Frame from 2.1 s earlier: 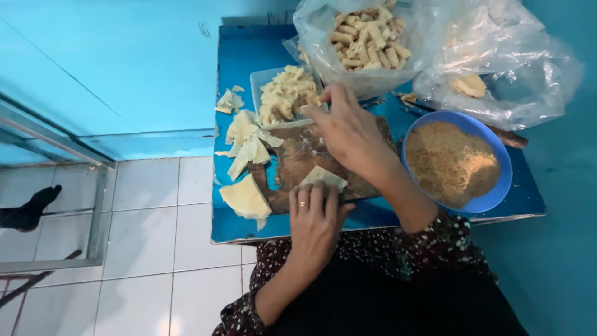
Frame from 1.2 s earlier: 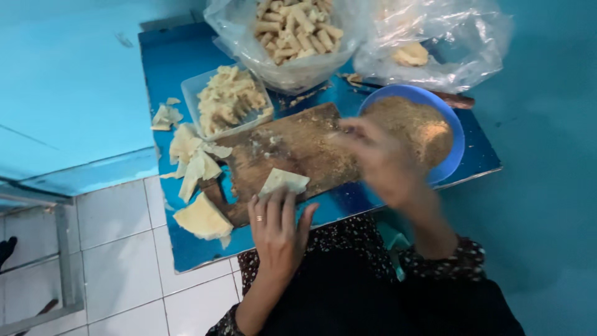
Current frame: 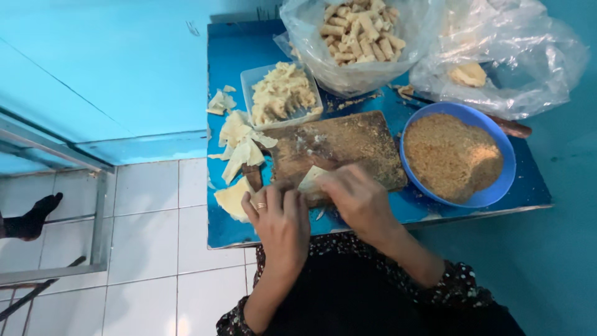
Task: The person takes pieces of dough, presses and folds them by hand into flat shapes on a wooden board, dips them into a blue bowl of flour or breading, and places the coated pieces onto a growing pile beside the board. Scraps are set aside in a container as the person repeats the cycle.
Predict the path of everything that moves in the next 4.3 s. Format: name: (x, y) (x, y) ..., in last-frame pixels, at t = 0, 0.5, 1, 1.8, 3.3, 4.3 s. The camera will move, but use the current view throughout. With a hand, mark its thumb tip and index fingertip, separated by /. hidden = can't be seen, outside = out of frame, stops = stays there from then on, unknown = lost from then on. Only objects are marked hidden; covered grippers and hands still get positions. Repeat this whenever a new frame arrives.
thin pale dough wrapper: (312, 179) (322, 183) (322, 182) (326, 183) (322, 175) (316, 174)
left hand: (301, 195)/(297, 193) (305, 193)/(300, 193) (311, 193)/(305, 195) (320, 197)/(316, 184) (320, 189)/(317, 182) (306, 170)/(299, 151)
right hand: (330, 192)/(326, 176) (343, 184)/(349, 176) (340, 186)/(344, 176) (345, 191)/(347, 180) (330, 193)/(331, 182) (320, 167)/(326, 157)

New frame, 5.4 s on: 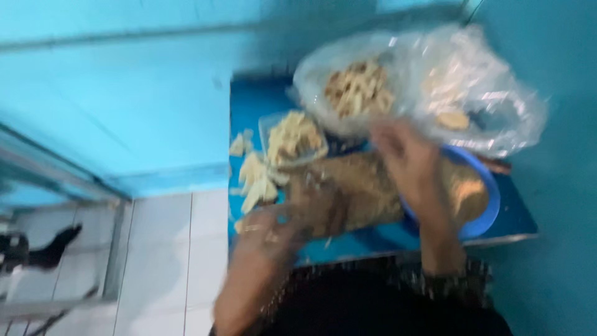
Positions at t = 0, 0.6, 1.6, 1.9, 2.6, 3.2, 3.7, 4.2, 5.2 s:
stack of pale yellow dough wrappers: (243, 225) (259, 224) (340, 182) (321, 192) (328, 196) (276, 213) (272, 223) (267, 224) (267, 224)
thin pale dough wrapper: hidden hidden hidden hidden (344, 204) (340, 184) (343, 195) (322, 203) (360, 184)
left hand: (294, 248)/(299, 225) (264, 232)/(253, 223) (323, 205)/(313, 183) (320, 202)/(320, 194) (335, 206)/(334, 203) (273, 216)/(271, 209) (279, 226)/(265, 209) (321, 212)/(328, 208) (282, 216)/(292, 218)
right hand: (380, 139)/(379, 122) (315, 227)/(309, 196) (355, 190)/(357, 155) (340, 210)/(347, 192) (351, 210)/(349, 200) (349, 200)/(348, 193) (352, 192)/(349, 188) (339, 227)/(337, 216) (370, 186)/(368, 183)

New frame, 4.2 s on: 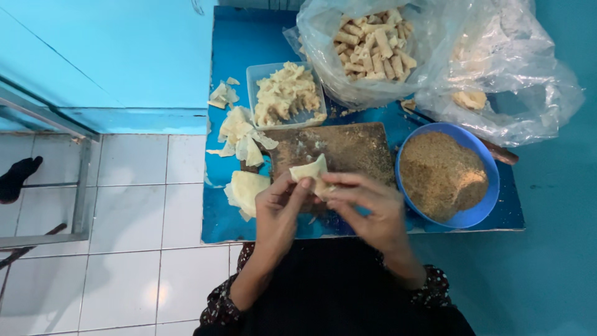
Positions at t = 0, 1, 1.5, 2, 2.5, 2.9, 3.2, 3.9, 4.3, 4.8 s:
thin pale dough wrapper: (311, 174) (354, 154) (313, 182) (312, 180) (320, 181) (320, 183) (319, 183) (316, 182) stops
thin pale dough wrapper: hidden (281, 183) (300, 191) (313, 194) hidden hidden hidden hidden hidden hidden
left hand: (309, 182)/(316, 178) (264, 181)/(276, 184) (295, 191)/(292, 184) (309, 203)/(308, 187) (316, 209)/(317, 189) (314, 213)/(316, 191) (312, 212)/(316, 190) (304, 207)/(309, 193) (293, 201)/(296, 190) (294, 195)/(286, 194)
right hand: (327, 202)/(327, 191) (364, 158)/(363, 153) (326, 190)/(325, 153) (325, 185)/(323, 159) (327, 130)/(316, 111) (317, 123)/(310, 121) (321, 127)/(315, 125) (393, 162)/(384, 134) (406, 183)/(401, 145) (340, 180)/(350, 157)

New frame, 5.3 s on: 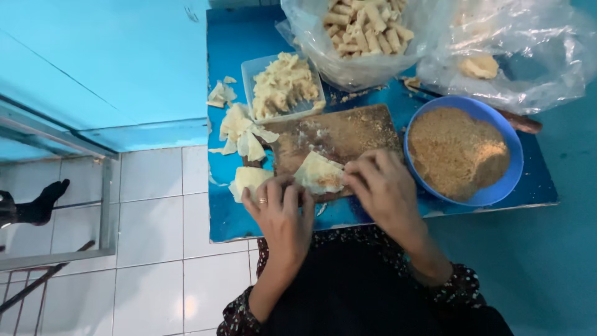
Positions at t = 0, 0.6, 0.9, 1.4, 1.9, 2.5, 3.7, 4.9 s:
thin pale dough wrapper: (320, 174) (317, 170) (316, 170) (319, 162) (319, 162) (317, 156) hidden hidden
left hand: (305, 190)/(299, 191) (314, 187)/(312, 181) (311, 193)/(309, 187) (317, 180)/(307, 175) (314, 174)/(308, 171) (313, 168)/(308, 163) (306, 164)/(301, 157) (328, 147)/(324, 136)
right hand: (347, 176)/(352, 167) (338, 183)/(336, 172) (335, 183)/(328, 168) (329, 177)/(331, 170) (333, 177)/(331, 166) (327, 168)/(327, 162) (368, 61)/(369, 52) (399, 34)/outside

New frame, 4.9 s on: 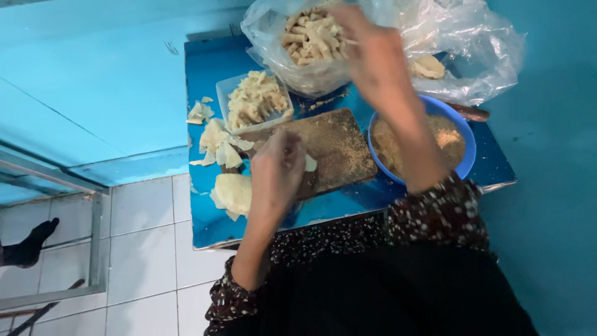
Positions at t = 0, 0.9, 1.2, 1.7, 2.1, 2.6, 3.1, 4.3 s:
thin pale dough wrapper: (309, 163) (288, 180) (285, 179) (287, 180) (285, 178) (282, 171) (289, 182) (280, 174)
left hand: (300, 150)/(295, 141) (278, 186)/(272, 180) (269, 191)/(270, 182) (281, 188)/(278, 179) (281, 208)/(283, 190) (283, 181)/(277, 177) (287, 193)/(283, 188) (212, 188)/(203, 175)
right hand: (347, 46)/(334, 13) (309, 180)/(311, 162) (300, 182)/(299, 170) (308, 181)/(309, 172) (304, 191)/(299, 180) (295, 184)/(297, 176) (300, 192)/(301, 184) (288, 170)/(291, 156)

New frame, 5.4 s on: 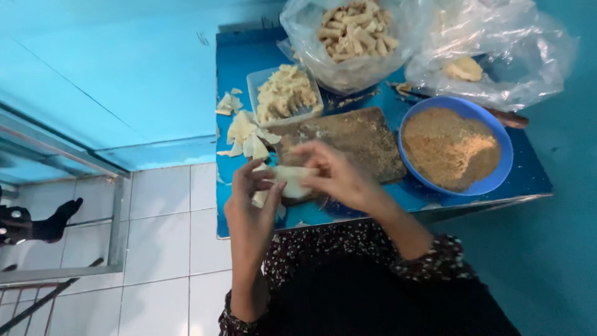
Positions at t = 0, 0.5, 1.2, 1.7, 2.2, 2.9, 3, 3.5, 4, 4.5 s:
thin pale dough wrapper: (294, 180) (333, 173) (324, 172) (311, 174) (320, 176) (321, 179) (322, 179) (320, 179) (319, 179) (313, 180)
left hand: (278, 184)/(262, 167) (317, 181)/(314, 159) (306, 171)/(306, 150) (299, 190)/(293, 171) (317, 205)/(309, 188) (336, 214)/(309, 185) (339, 217)/(312, 185) (344, 219)/(314, 182) (297, 191)/(286, 179) (299, 186)/(295, 185)
right hand: (300, 181)/(292, 154) (337, 164)/(324, 138) (338, 185)/(336, 169) (319, 192)/(316, 167) (319, 117)/(318, 112) (316, 117)/(309, 108) (332, 159)/(319, 147) (372, 168)/(351, 147) (413, 165)/(404, 143) (322, 187)/(322, 170)

